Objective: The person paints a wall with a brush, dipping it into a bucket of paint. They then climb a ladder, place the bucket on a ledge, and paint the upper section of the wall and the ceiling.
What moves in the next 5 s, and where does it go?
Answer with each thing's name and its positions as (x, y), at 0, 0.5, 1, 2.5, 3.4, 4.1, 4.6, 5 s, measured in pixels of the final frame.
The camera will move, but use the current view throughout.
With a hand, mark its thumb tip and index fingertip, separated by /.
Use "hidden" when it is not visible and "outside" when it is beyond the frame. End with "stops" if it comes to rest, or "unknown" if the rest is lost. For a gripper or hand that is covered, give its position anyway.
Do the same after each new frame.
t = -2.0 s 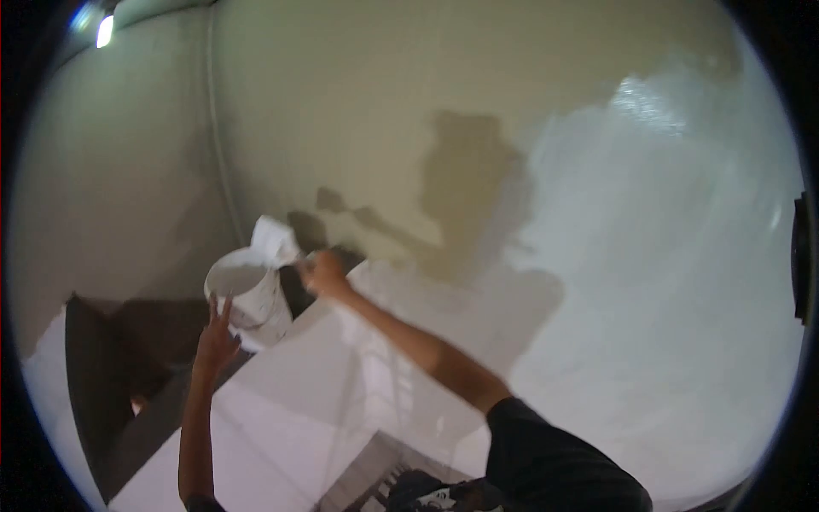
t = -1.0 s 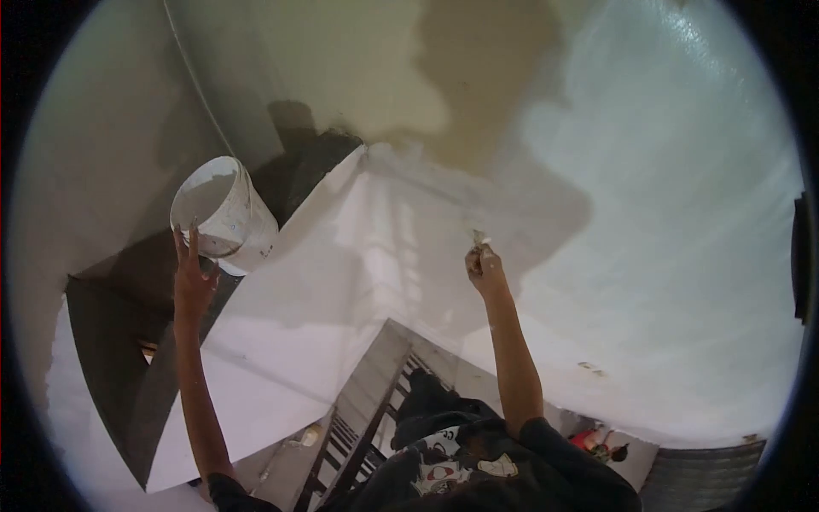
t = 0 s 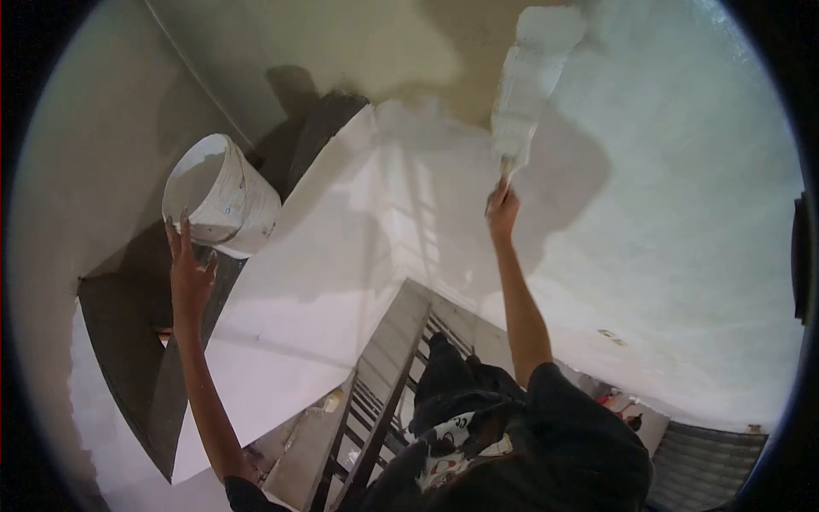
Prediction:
wide paintbrush: (509, 154) (495, 184) outside outside (483, 192) (489, 55) (452, 216) (471, 122)
right hand: (502, 179)/(495, 197) (496, 184)/(489, 196) (593, 28)/(573, 55) (537, 18)/(515, 44) (475, 196)/(470, 198) (480, 83)/(470, 107) (451, 217)/(443, 225) (465, 135)/(452, 152)

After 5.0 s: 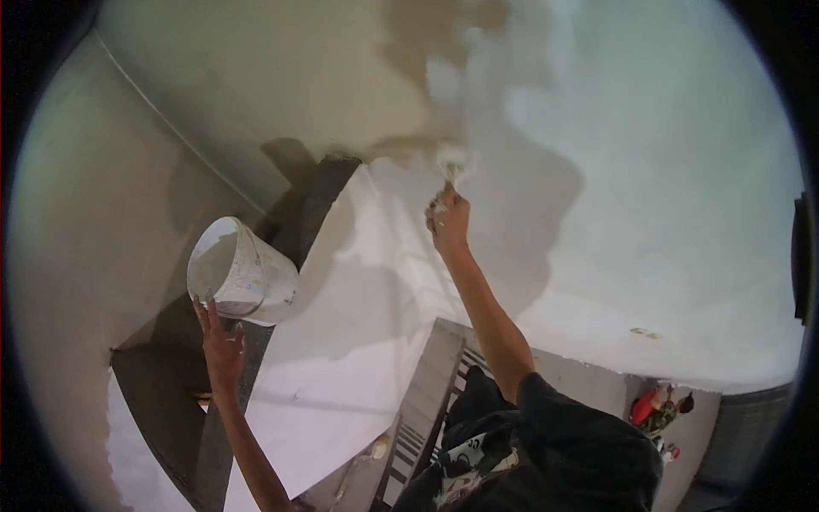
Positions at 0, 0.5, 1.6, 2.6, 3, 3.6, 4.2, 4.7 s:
wide paintbrush: (452, 169) (467, 158) (573, 75) (553, 181) outside (573, 63) (545, 112) hidden
right hand: (449, 182)/(440, 201) (470, 186)/(467, 199) (563, 112)/(549, 149) (548, 187)/(541, 200) (614, 14)/(610, 32) unknown

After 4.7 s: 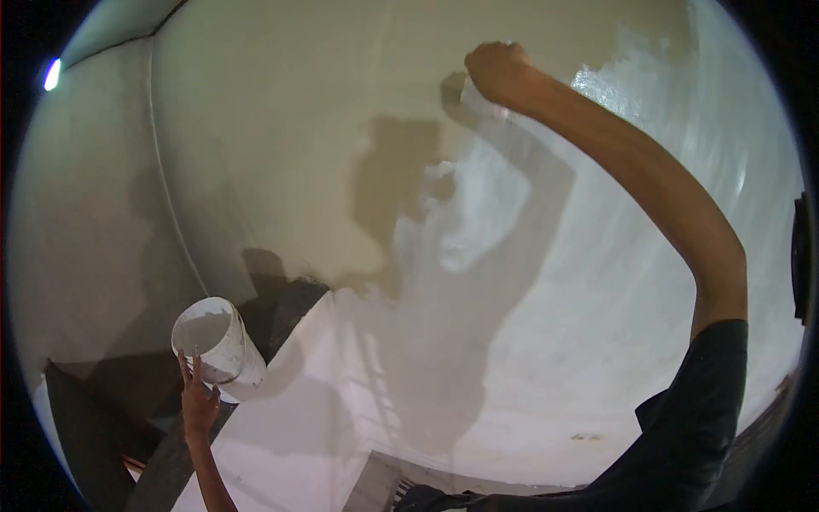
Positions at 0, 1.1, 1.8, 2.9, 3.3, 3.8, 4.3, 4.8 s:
wide paintbrush: (484, 102) (436, 173) (448, 187) (432, 175) (427, 171) (401, 285) (418, 124) (424, 167)
right hand: (489, 82)/(487, 76) (436, 150)/(435, 149) (451, 219)/(447, 224) (479, 109)/(476, 108) (434, 210)/(432, 203) (399, 310)/(397, 309) (417, 100)/(415, 100) (423, 204)/(420, 210)

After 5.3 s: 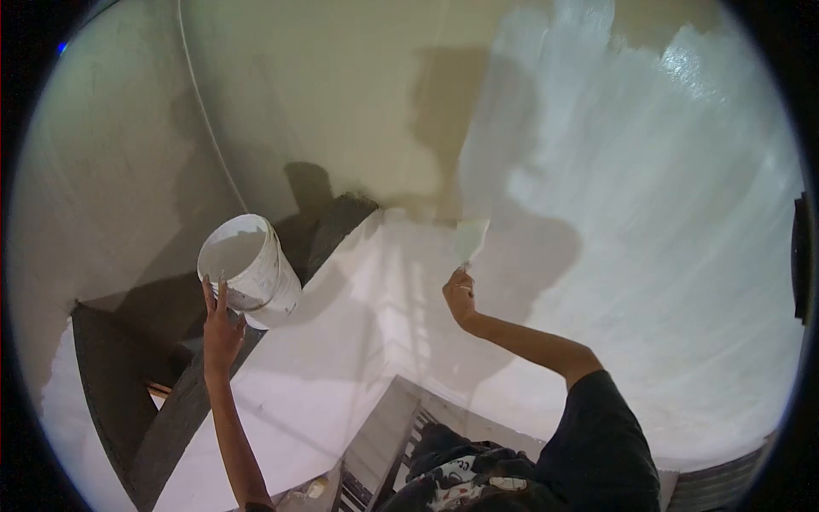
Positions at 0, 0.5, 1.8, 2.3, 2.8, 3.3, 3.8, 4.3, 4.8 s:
wide paintbrush: (467, 247) (443, 308) (474, 275) (497, 305) (503, 287) (444, 253) (443, 213) (434, 284) (449, 195)
right hand: (471, 278)/(468, 267) (451, 312)/(451, 316) (470, 291)/(463, 303) (499, 312)/(496, 325) (501, 297)/(501, 310) (444, 255)/(443, 260) (438, 232)/(430, 248) (432, 290)/(426, 302) (443, 196)/(429, 211)

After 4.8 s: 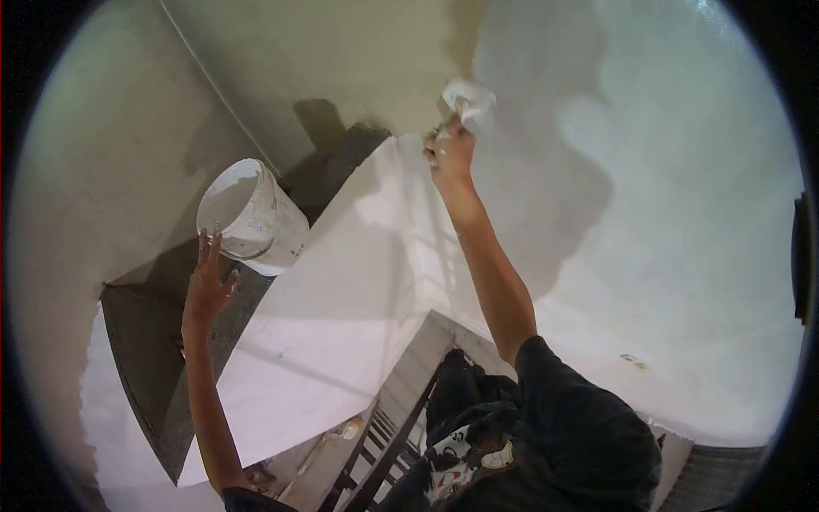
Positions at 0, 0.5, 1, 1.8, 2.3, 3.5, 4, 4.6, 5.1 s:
wide paintbrush: (463, 110) (478, 170) (465, 179) (469, 166) (422, 139) (227, 197) (233, 172) stops
right hand: (456, 112)/(439, 130) (469, 192)/(464, 206) (459, 185)/(448, 197) (464, 189)/(457, 203) (430, 163)/(433, 186) (241, 190)/(251, 177) (261, 180)/(277, 180) (263, 183)/(278, 180) (263, 188)/(278, 186)

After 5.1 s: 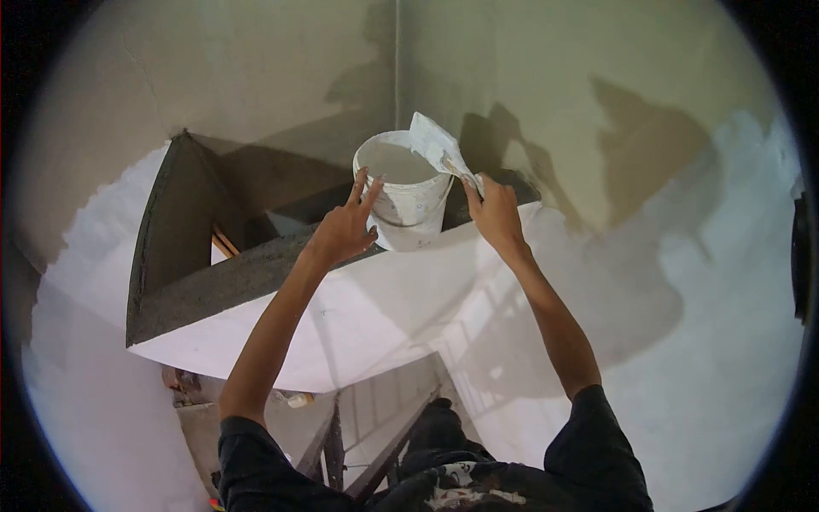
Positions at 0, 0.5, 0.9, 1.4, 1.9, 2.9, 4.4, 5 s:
wide paintbrush: (444, 154) (449, 151) (445, 154) (453, 150) (453, 158) (446, 157) (559, 233) (595, 239)
right hand: (466, 184)/(474, 191) (468, 181)/(476, 190) (466, 184)/(475, 191) (471, 186)/(478, 195) (473, 187)/(482, 197) (470, 187)/(481, 196) (554, 252)/(550, 264) (591, 232)/(586, 235)

